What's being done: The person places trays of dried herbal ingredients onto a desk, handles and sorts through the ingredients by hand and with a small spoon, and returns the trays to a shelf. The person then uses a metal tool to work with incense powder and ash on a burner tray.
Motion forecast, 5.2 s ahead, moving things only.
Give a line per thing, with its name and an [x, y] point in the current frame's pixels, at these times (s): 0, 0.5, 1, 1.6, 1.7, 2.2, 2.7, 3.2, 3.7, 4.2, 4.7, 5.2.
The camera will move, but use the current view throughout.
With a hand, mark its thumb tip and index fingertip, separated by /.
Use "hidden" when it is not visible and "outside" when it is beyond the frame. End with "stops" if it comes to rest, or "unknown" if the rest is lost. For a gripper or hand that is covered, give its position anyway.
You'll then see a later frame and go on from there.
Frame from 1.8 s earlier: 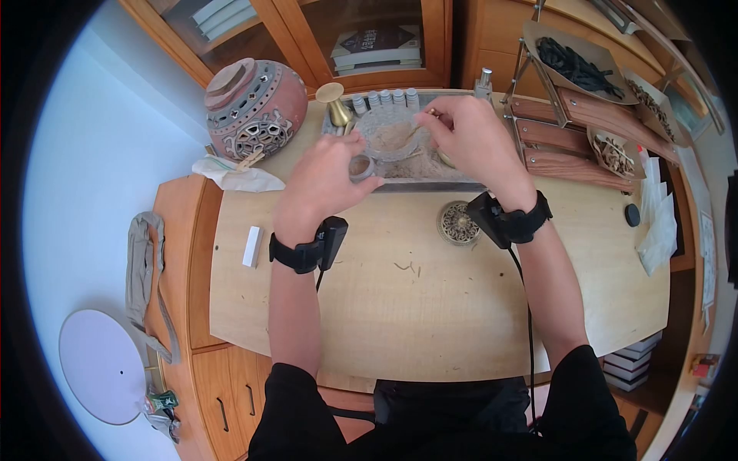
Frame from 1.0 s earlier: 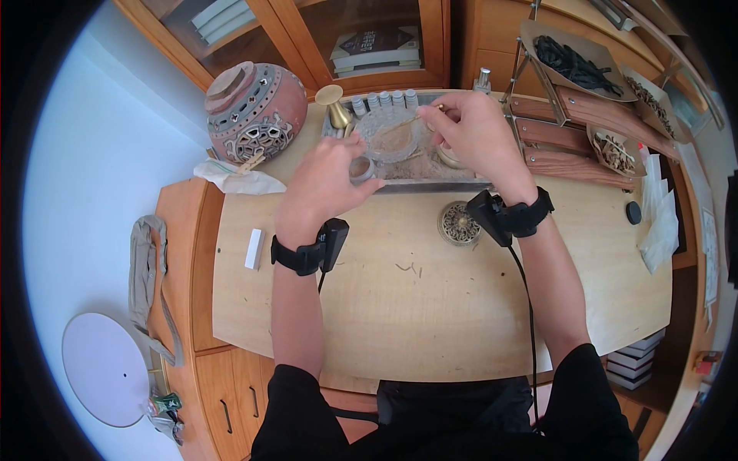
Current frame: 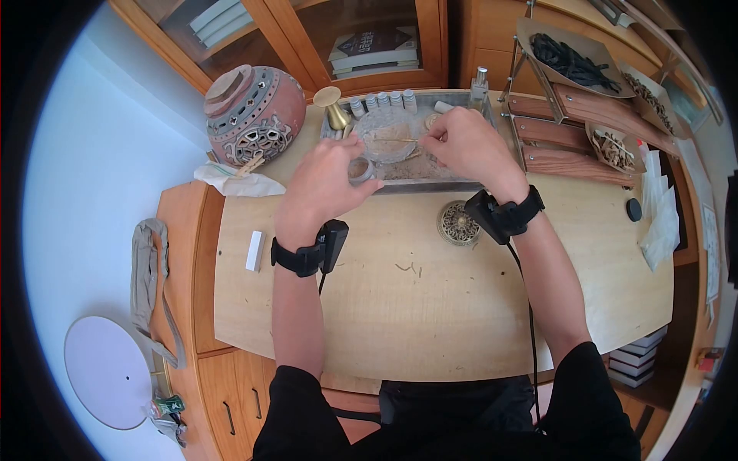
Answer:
thin brass incense spoon: [411, 141] [418, 142] [433, 139] [427, 139] [428, 140] [430, 140] [436, 131] [421, 138] [421, 143] [423, 145] [429, 135] [422, 140]
right hand: [430, 143]/[435, 144] [437, 146]/[441, 149] [453, 144]/[455, 145] [454, 152]/[456, 152] [454, 153]/[456, 153] [457, 155]/[456, 153] [450, 132]/[453, 129] [442, 137]/[440, 139] [442, 149]/[445, 147] [447, 155]/[449, 152] [452, 133]/[450, 132] [443, 141]/[447, 139]

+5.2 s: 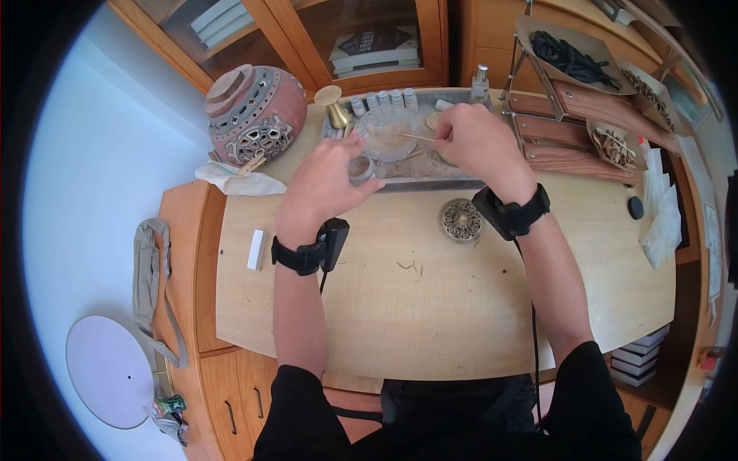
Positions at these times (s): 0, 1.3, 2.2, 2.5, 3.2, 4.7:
thin brass incense spoon: [423, 138] [435, 120] [423, 137] [421, 137] [440, 120] [424, 141]
right hand: [444, 139]/[447, 137] [461, 118]/[458, 119] [455, 138]/[452, 139] [461, 139]/[457, 141] [457, 116]/[460, 117] [453, 147]/[455, 147]

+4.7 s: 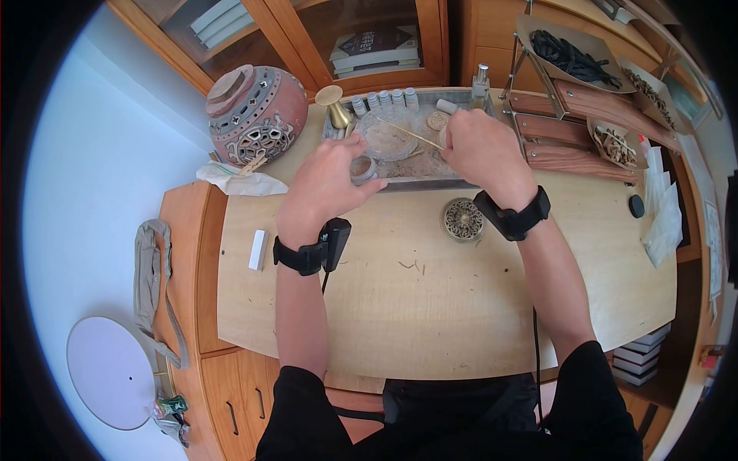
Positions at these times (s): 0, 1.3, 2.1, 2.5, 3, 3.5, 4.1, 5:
thin brass incense spoon: [426, 141] [421, 135] [428, 143] [434, 141] [422, 132] [423, 139] [449, 106] [468, 105]
right hand: [454, 146]/[456, 146] [447, 133]/[448, 133] [453, 150]/[459, 147] [466, 140]/[466, 136] [443, 128]/[443, 122] [454, 138]/[453, 138] [457, 98]/[457, 97] [476, 81]/[475, 81]

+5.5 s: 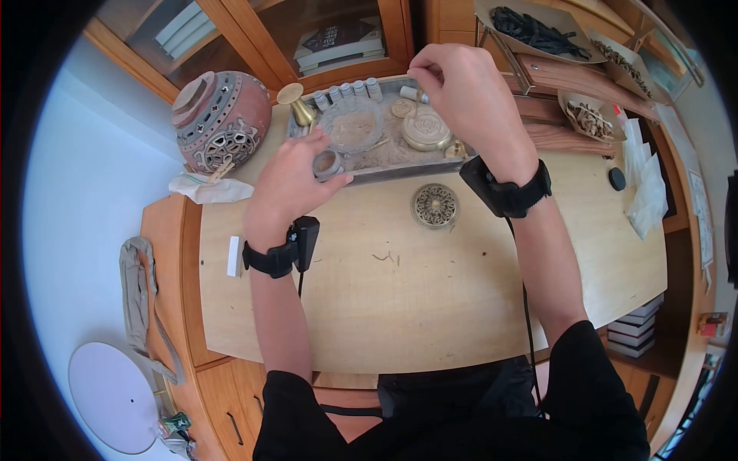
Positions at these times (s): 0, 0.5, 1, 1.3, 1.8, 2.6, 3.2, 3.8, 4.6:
thin brass incense spoon: [419, 98] [419, 104] [433, 109] [445, 97] [449, 90] [452, 94] [438, 119] [425, 109] [417, 105]
right hand: [420, 69]/[421, 70] [421, 75]/[418, 75] [443, 78]/[437, 76] [457, 67]/[452, 64] [455, 63]/[457, 61] [462, 68]/[464, 66] [447, 86]/[447, 83] [429, 77]/[431, 73] [419, 78]/[420, 75]

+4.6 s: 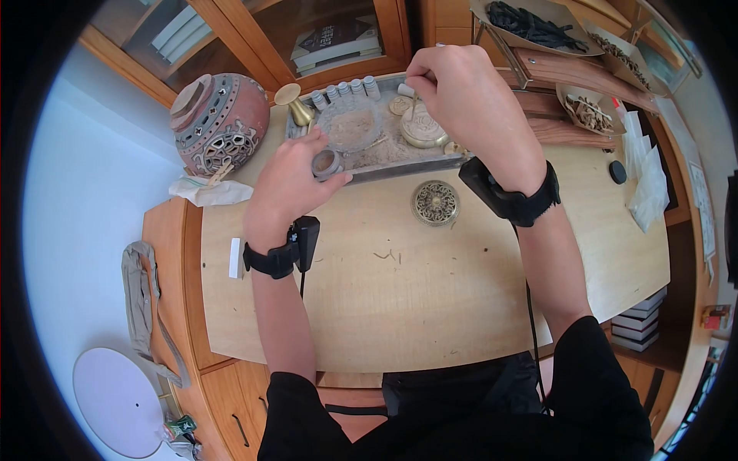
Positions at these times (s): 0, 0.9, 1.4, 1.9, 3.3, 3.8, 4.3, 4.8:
thin brass incense spoon: [414, 101] [440, 110] [449, 92] hidden [448, 80] [431, 86] [422, 94] [415, 100]
right hand: [416, 75]/[417, 71] [449, 78]/[448, 73] [457, 67]/[457, 62] unknown

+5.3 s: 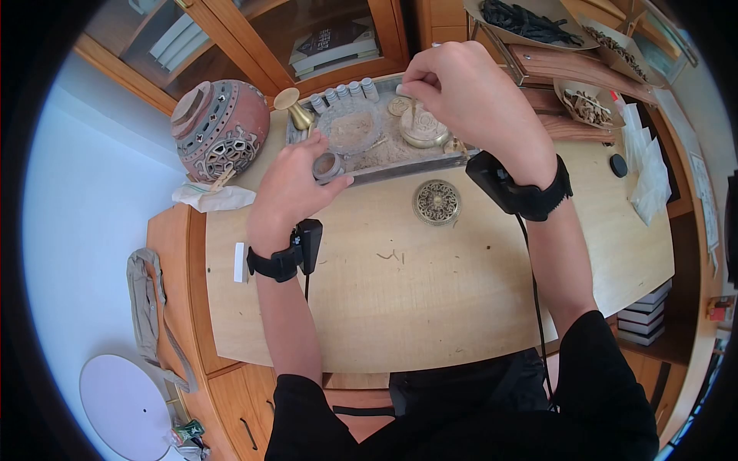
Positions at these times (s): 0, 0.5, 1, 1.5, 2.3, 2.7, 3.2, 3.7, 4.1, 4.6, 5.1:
thin brass incense spoon: [415, 109] [435, 111] [450, 109] [462, 95] [379, 104] [375, 129] hidden hidden hidden hidden hidden
left hand: [343, 179]/[321, 144] [342, 180]/[324, 144] [342, 180]/[323, 143] [343, 179]/[322, 144] [343, 180]/[324, 144] [347, 183]/[327, 141] [338, 182]/[322, 145] [321, 166]/[304, 122] [405, 95]/[397, 32] unknown
right hand: [409, 83]/[413, 74] [440, 84]/[440, 75] [469, 74]/[462, 68] [480, 68]/[468, 63] [388, 84]/[382, 76] [388, 123]/[383, 121] [309, 174]/[293, 149] [310, 196]/[293, 157] [667, 156]/[656, 135] unknown

